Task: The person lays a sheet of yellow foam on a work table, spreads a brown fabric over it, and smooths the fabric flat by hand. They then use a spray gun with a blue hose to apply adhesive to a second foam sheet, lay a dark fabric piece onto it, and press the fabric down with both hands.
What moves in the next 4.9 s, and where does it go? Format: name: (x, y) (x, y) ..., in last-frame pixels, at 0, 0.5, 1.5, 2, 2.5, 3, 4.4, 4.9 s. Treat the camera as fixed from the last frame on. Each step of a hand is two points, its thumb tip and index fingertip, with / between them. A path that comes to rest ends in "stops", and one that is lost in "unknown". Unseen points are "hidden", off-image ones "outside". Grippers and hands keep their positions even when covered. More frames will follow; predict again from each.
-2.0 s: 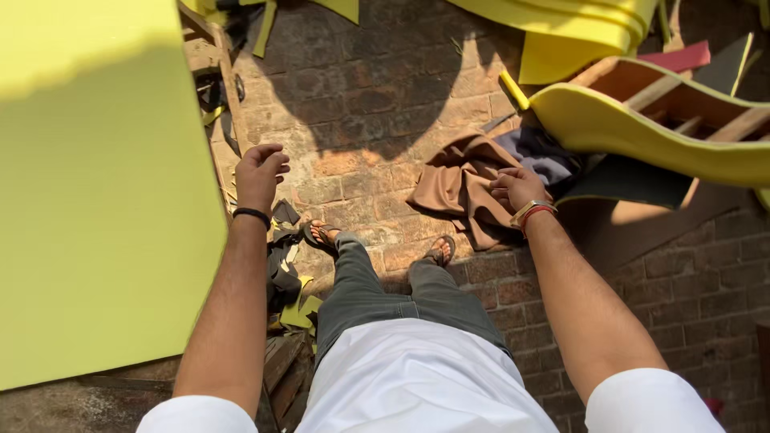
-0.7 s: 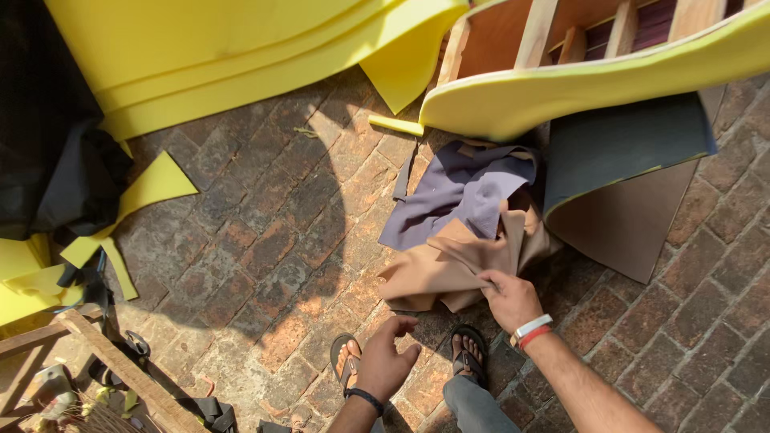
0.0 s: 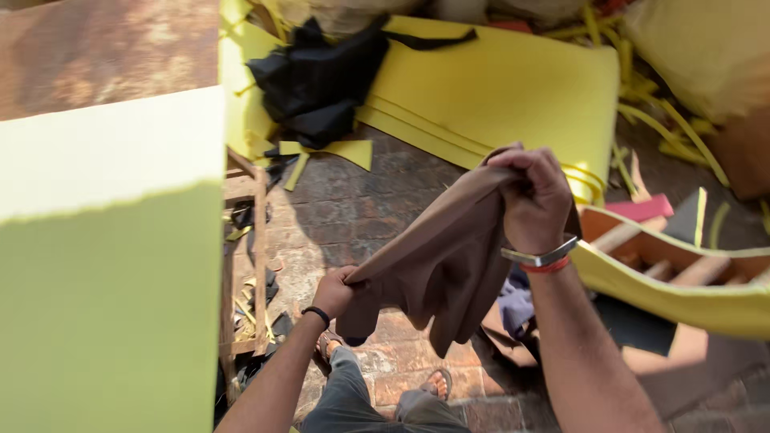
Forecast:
brown fabric sheet: (443, 250) (26, 154) (20, 266) (7, 265) outside outside outside (92, 269)
left hand: (365, 285)/(365, 276) outside (147, 326)/(155, 334) (61, 350)/(92, 362) outside outside outside (161, 427)/(173, 430)

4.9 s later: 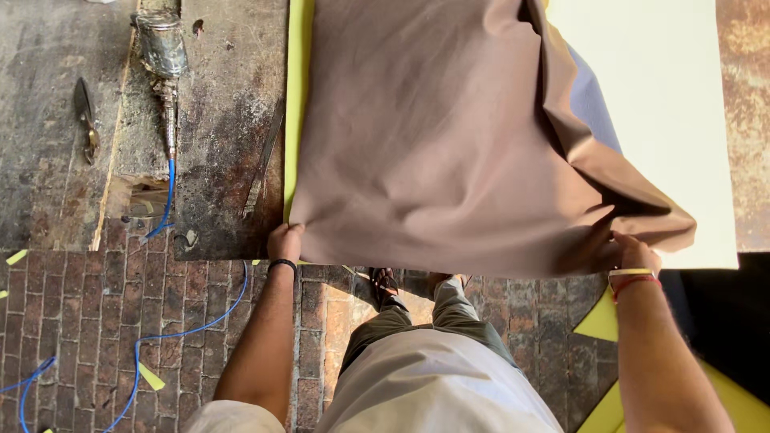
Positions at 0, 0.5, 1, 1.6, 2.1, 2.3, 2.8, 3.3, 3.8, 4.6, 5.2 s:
brown fabric sheet: (463, 120) outside (495, 85) (461, 117) (470, 130) (468, 120) (447, 120) (460, 115) (458, 118) (470, 79) (473, 108)
left hand: (304, 216)/(302, 223) outside (290, 181)/(290, 189) (303, 207)/(293, 211) (296, 210)/(285, 214) (280, 210)/(270, 215) (445, 218)/(428, 183) (450, 208)/(434, 173) (450, 204)/(435, 170) (299, 201)/(279, 201) (300, 187)/(294, 190)
right hand: (615, 227)/(615, 232) outside (644, 209)/(658, 204) (596, 226)/(600, 222) (572, 248)/(576, 246) (570, 249)/(574, 249) (655, 207)/(687, 200) (698, 177)/(705, 181) (675, 225)/(683, 226) (428, 147)/(433, 125) (442, 130)/(446, 126)

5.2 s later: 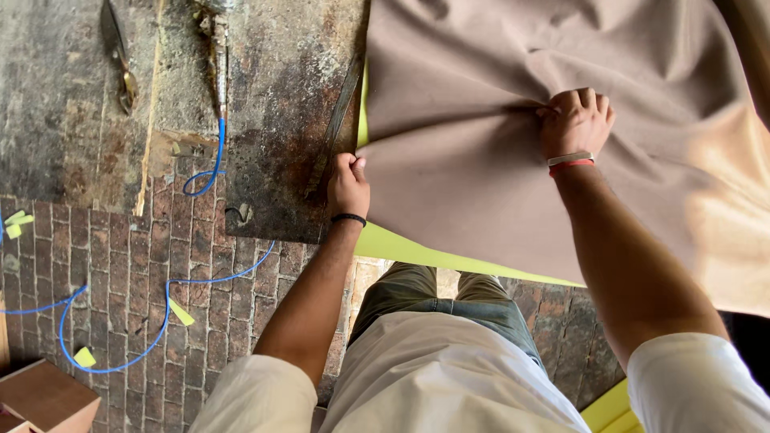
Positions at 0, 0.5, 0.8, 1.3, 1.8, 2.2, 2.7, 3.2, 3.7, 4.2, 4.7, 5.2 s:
brown fabric sheet: (602, 90) (607, 116) (609, 118) (615, 120) (609, 121) (586, 132) (581, 109) (591, 104) (600, 117) (581, 95) (602, 94) (574, 66)
left hand: (361, 159)/(352, 161) (378, 189)/(368, 197) (359, 191)/(355, 193) (366, 188)/(355, 189) (359, 193)/(344, 190) (487, 252)/(492, 211) (571, 263)/(590, 222) (609, 244)/(612, 201) (608, 241)/(608, 198) (598, 244)/(599, 203) (438, 204)/(411, 176) (418, 180)/(393, 143)
right hand: (546, 111)/(553, 106) (521, 268)/(508, 269) (544, 255)/(550, 261) (565, 245)/(570, 245) (556, 256)/(558, 262) (566, 267)/(564, 271) (717, 297)/(731, 306) outside outside outside (622, 215)/(622, 209) (453, 69)/(457, 33)

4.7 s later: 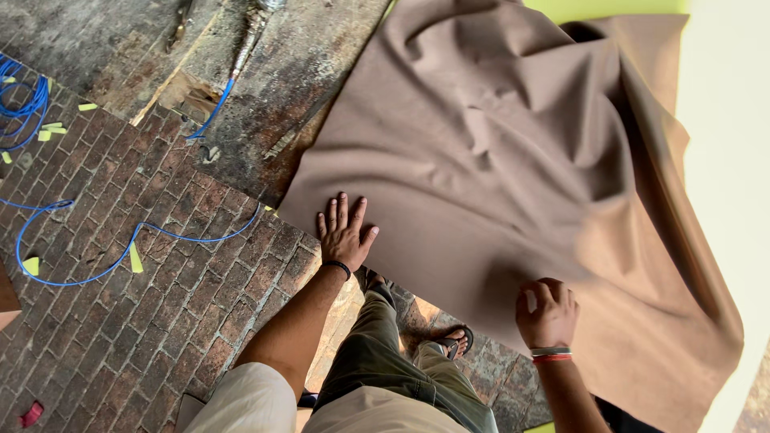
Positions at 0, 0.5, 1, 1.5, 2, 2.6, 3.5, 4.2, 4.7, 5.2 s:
brown fabric sheet: (529, 180) (507, 147) (493, 142) (497, 131) (521, 140) (532, 130) (556, 120) (552, 133) (560, 101) (557, 97)
left hand: (378, 228)/(364, 196) (367, 200)/(359, 164) (374, 203)/(369, 164) (416, 161)/(423, 123) (433, 100)/(429, 62) outside outside outside outside outside
right hand: (526, 293)/(527, 287) (422, 123)/(433, 98) (434, 88)/(443, 87) (426, 88)/(436, 82) (661, 71)/(724, 55) (671, 65)/(689, 75) (741, 10)/outside unknown

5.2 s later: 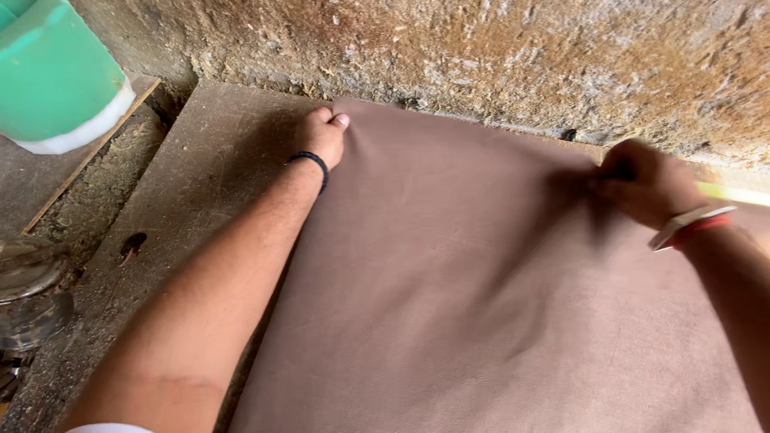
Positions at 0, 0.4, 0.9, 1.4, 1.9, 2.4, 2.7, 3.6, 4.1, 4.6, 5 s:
brown fabric sheet: (553, 349) (544, 354) (548, 364) (570, 403) (571, 398) (554, 420) outside outside outside outside outside
left hand: (349, 114)/(345, 120) (357, 127)/(350, 123) (363, 147)/(362, 122) outside/(448, 416) (420, 176)/(405, 135) (404, 342)/(389, 284) outside/(302, 405) outside outside outside outside
right hand: (593, 185)/(604, 169) (589, 181)/(615, 174) (585, 172)/(614, 165) outside/(444, 378) (517, 200)/(547, 161) (435, 308)/(437, 255) outside outside outside outside outside

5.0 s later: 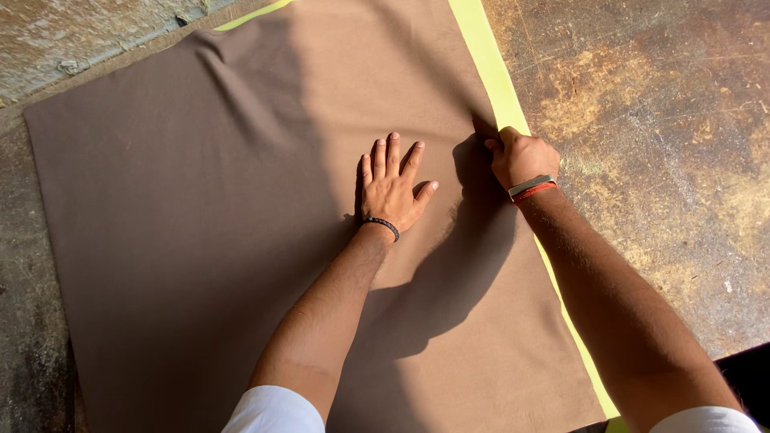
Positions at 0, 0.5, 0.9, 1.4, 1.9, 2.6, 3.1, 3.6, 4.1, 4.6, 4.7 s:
brown fabric sheet: (307, 223) (334, 208) (316, 231) (309, 239) (294, 188) (308, 164) (281, 176) (269, 175) (251, 183) (283, 193) (301, 206)
left hand: (433, 184)/(419, 140) (432, 212)/(424, 166) (445, 357)/(444, 304) (319, 262)/(296, 225) (293, 106)/(270, 73) (276, 102)/(261, 63) (315, 92)/(282, 53) (319, 52)/(294, 16) (313, 54)/(289, 18) (345, 122)/(320, 84) (371, 185)/(351, 141)
right hand: (486, 139)/(503, 141) (541, 321)/(566, 329) (579, 353)/(598, 367) (341, 324)/(336, 286) (307, 106)/(311, 62) (316, 20)/outside (317, 26)/outside (375, 22)/outside (384, 57)/(403, 7) (441, 229)/(473, 187) (457, 287)/(490, 249)

